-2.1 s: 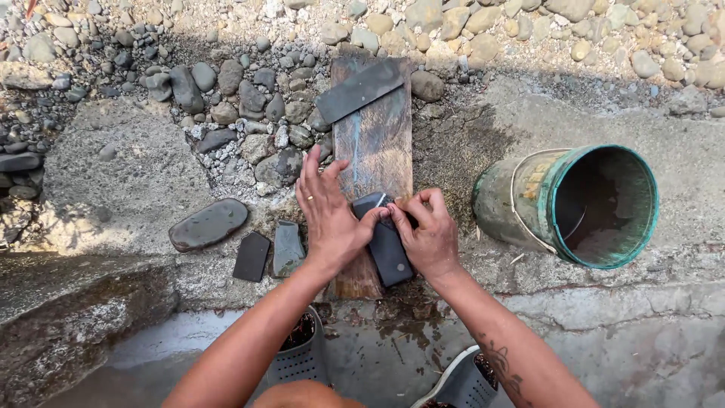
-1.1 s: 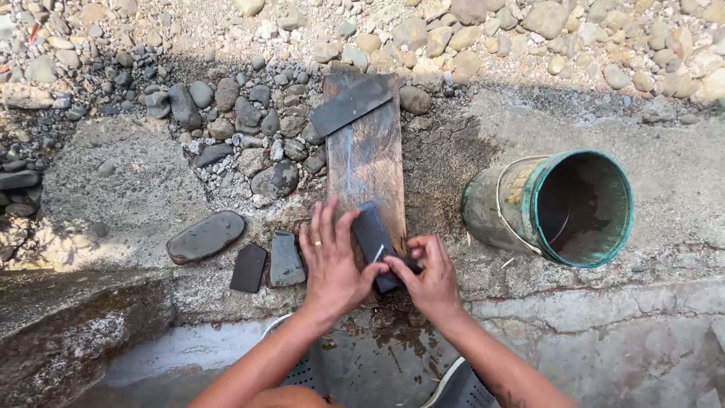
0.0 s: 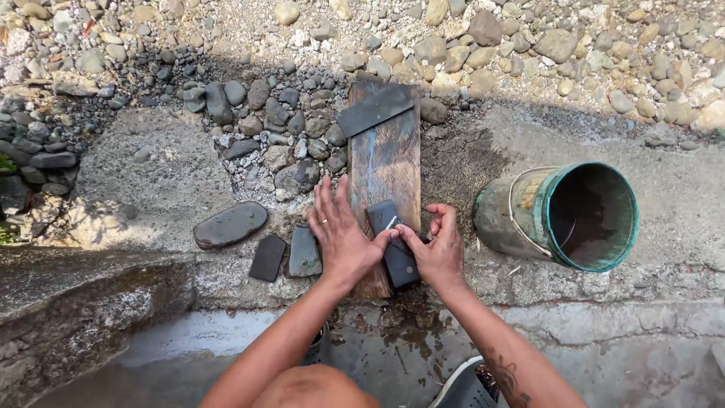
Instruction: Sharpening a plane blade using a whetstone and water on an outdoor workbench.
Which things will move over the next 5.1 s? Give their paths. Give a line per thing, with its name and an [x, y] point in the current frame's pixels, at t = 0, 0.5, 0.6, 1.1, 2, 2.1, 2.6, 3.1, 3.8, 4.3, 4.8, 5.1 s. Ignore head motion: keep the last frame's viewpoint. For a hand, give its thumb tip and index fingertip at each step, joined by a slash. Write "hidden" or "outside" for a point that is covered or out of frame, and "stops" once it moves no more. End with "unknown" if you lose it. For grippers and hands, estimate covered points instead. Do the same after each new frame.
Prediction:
steel plane blade: [408, 235] [413, 272] [408, 245] [439, 280] [408, 273] [408, 273] [409, 275] [401, 255] [414, 265] [411, 269] [403, 244] [392, 215]
left hand: [396, 245]/[342, 189] [397, 256]/[340, 201] [396, 240]/[337, 186] [346, 221]/[329, 202] [382, 287]/[390, 268] [381, 287]/[392, 267] [385, 274]/[392, 260] [379, 261]/[387, 243] [385, 282]/[397, 255] [381, 288]/[397, 260] [370, 273]/[388, 248] [365, 251]/[381, 221]
right hand: [402, 242]/[431, 223] [402, 250]/[425, 234] [402, 236]/[422, 222] [431, 262]/[424, 262] [396, 287]/[404, 256] [395, 287]/[405, 255] [397, 277]/[404, 247] [391, 258]/[401, 229] [404, 269]/[414, 242] [402, 278]/[412, 250] [394, 264]/[404, 235] [386, 241]/[398, 215]

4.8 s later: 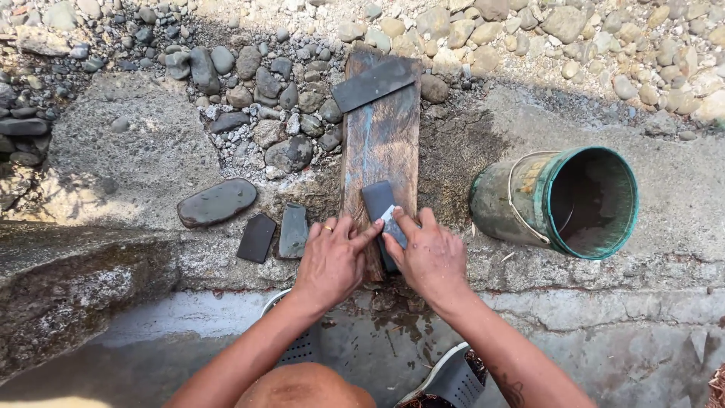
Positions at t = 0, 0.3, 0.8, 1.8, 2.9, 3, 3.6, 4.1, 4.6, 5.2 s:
steel plane blade: [395, 229] [386, 199] [390, 195] [383, 239] [397, 269] [396, 269] [394, 276] [399, 254] [397, 231] [394, 249]
left hand: [360, 257]/[380, 233] [356, 234]/[373, 204] [364, 234]/[378, 201] [356, 257]/[368, 224] [393, 276]/[397, 247] [393, 275]/[396, 247] [393, 270]/[388, 246] [372, 268]/[378, 253] [367, 244]/[376, 227] [361, 251]/[372, 233]
right hand: [385, 248]/[397, 220] [378, 225]/[391, 198] [382, 220]/[397, 195] [374, 243]/[386, 216] [398, 282]/[392, 247] [397, 281]/[390, 246] [401, 271]/[383, 241] [388, 265]/[394, 238] [386, 244]/[392, 218] [381, 247]/[387, 219]

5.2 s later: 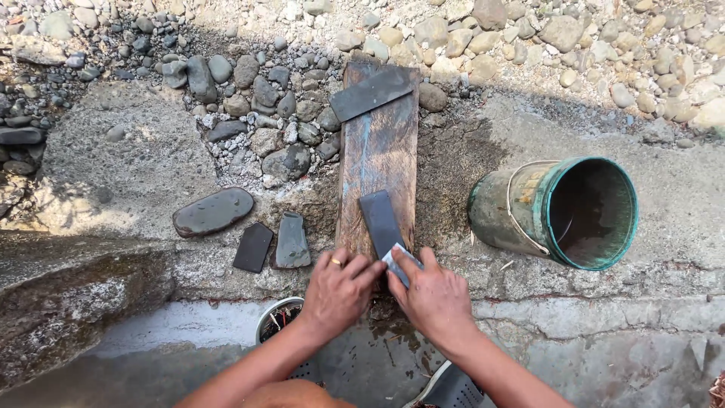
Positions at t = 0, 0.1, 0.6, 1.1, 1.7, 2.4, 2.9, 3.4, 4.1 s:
steel plane blade: [401, 264] [392, 222] [383, 204] [416, 264] [413, 264] [407, 214] [409, 252] [427, 234] [405, 261]
left hand: [369, 267]/[379, 248] [367, 243]/[376, 227] [361, 219]/[369, 206] [396, 260]/[365, 208] [391, 245]/[372, 189] [387, 218]/[362, 166] [387, 236]/[364, 187] [368, 183]/[329, 142] [387, 273]/[394, 255]
right hand: [388, 262]/[394, 235] [385, 241]/[392, 217] [381, 218]/[391, 194] [410, 260]/[417, 248] [399, 243]/[407, 239] [398, 220]/[409, 218] [399, 239]/[409, 233] [431, 218]/[422, 212] [395, 277]/[408, 243]

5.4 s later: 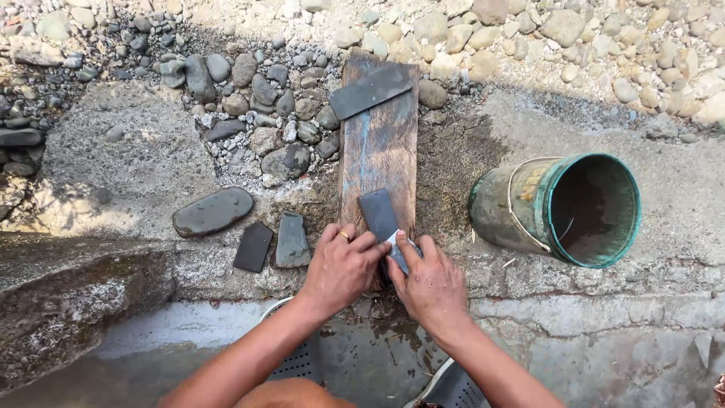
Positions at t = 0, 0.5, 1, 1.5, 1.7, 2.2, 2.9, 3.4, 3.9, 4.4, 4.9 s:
steel plane blade: [400, 252] [386, 205] [390, 258] [393, 247] [394, 236] [397, 263] [399, 266] [407, 255] [413, 281] [416, 280] [410, 267]
left hand: [375, 240]/[383, 227] [367, 233]/[375, 219] [364, 263]/[373, 243] [369, 274]/[380, 233] [369, 271]/[380, 231] [371, 281]/[383, 239] [370, 278]/[383, 236] [393, 250]/[380, 200] [410, 286]/[408, 254] [411, 285]/[403, 251] [407, 280]/[402, 248]
right hand: [388, 247]/[397, 217] [380, 237]/[389, 209] [379, 260]/[391, 232] [385, 251]/[396, 222] [388, 249]/[401, 221] [390, 256]/[399, 225] [388, 255]/[400, 224] [413, 255]/[402, 230] [422, 279]/[400, 251] [422, 283]/[403, 250] [413, 278]/[404, 244]

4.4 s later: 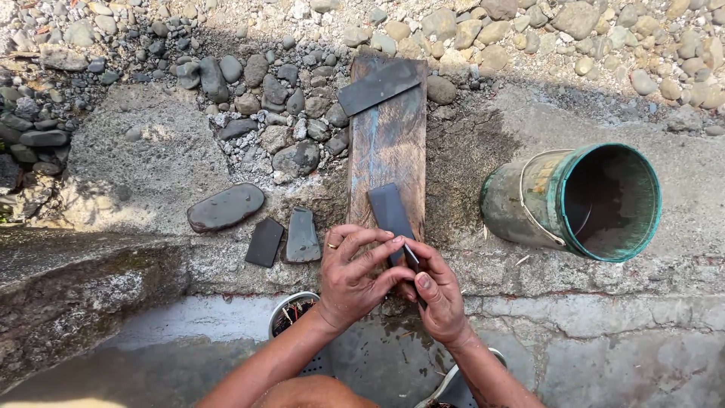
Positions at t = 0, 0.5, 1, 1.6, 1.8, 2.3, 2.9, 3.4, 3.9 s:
steel plane blade: [415, 271] [409, 258] [405, 250] [408, 252] [407, 250] [408, 250] [405, 250] [406, 234] [399, 207]
left hand: [409, 275]/[401, 241] [406, 271]/[400, 239] [402, 262]/[397, 237] [382, 269]/[394, 244] [382, 271]/[393, 243] [380, 272]/[393, 241] [382, 265]/[387, 233] [385, 254]/[391, 222] [383, 243]/[386, 209]
right hand: [422, 274]/[404, 243] [412, 270]/[405, 238] [409, 260]/[404, 232] [399, 261]/[413, 230] [398, 261]/[411, 230] [398, 259]/[410, 229] [395, 250]/[407, 219] [396, 238]/[409, 209] [393, 226]/[406, 198]

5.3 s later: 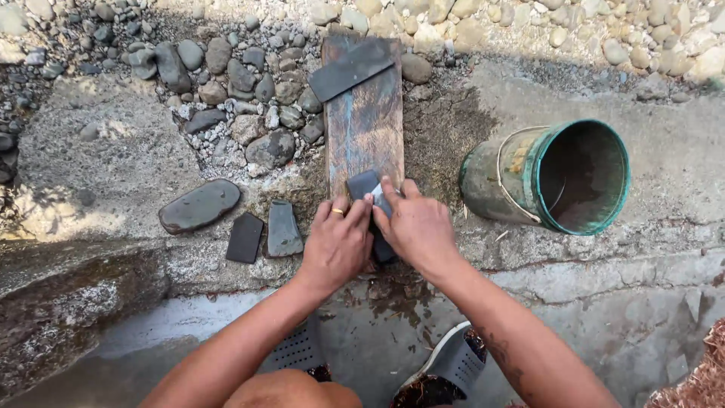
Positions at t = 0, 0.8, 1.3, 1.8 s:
steel plane blade: [382, 202] [374, 207] [382, 244] [360, 234]
left hand: [370, 250]/[370, 214] [364, 255]/[362, 218] [361, 266]/[362, 233] [364, 246]/[357, 211]
right hand: [378, 228]/[388, 196] [371, 229]/[381, 198] [373, 247]/[384, 215] [371, 256]/[377, 223]

